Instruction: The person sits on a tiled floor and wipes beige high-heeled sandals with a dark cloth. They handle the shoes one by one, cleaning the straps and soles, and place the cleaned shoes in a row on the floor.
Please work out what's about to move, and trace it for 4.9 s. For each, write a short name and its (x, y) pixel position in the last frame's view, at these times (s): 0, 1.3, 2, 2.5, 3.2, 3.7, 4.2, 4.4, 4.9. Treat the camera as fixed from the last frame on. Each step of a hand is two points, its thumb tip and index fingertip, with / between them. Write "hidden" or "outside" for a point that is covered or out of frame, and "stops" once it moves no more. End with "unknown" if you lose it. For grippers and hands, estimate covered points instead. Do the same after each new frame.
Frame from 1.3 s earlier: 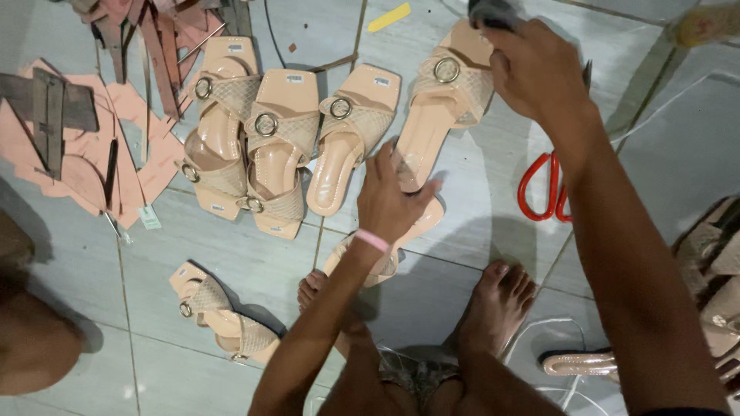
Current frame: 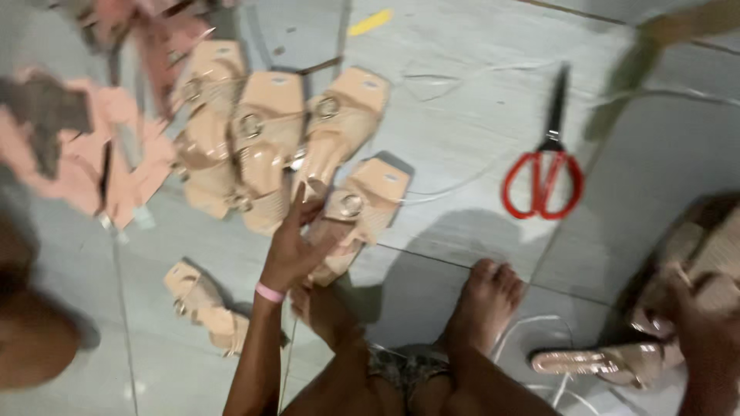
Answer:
dark cleaning brush: hidden (412, 241) (380, 155) (502, 107) (397, 219) (412, 182) (380, 224) (375, 223) (398, 207)
beige sandal with ring buckle: (356, 214) (172, 318) stops
beige sandal with ring buckle: (332, 257) (216, 351) stops
beige sandal with ring buckle: hidden (365, 200) (344, 185) (448, 96) stops
beige sandal with ring buckle: hidden (378, 249) (358, 237) (366, 210) (376, 213) (375, 212) (378, 208) stops
left hand: (338, 242)/(304, 196) (338, 296)/(296, 258) (369, 281)/(329, 231) (367, 275)/(334, 234) (371, 276)/(344, 232) (370, 277)/(342, 233) (372, 277)/(329, 224) (373, 274)/(325, 225) (369, 272)/(322, 227)
right hand: (483, 280)/(496, 266) (378, 279)/(386, 254) (381, 189)/(377, 171) (467, 141)/(475, 133) (414, 235)/(416, 232) (411, 207)/(414, 200) (395, 235)/(399, 227) (399, 239)/(390, 234) (417, 236)/(420, 222)

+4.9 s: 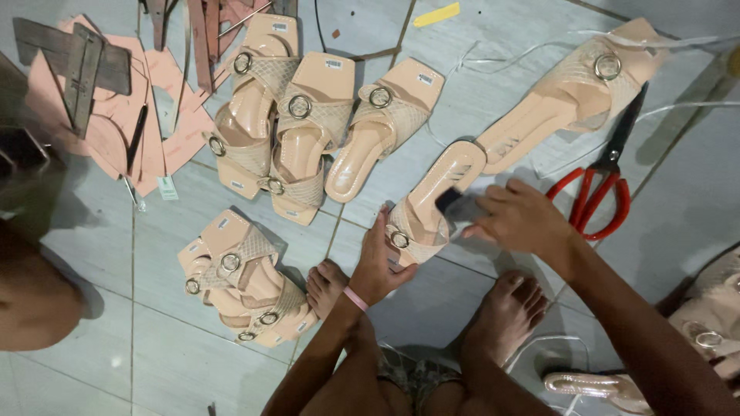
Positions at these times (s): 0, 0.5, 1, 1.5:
dark cleaning brush: (457, 206) (427, 225) (451, 209) (452, 204)
right hand: (473, 238)/(477, 225) (444, 232)/(454, 223) (456, 237)/(472, 224) (460, 222)/(477, 217)

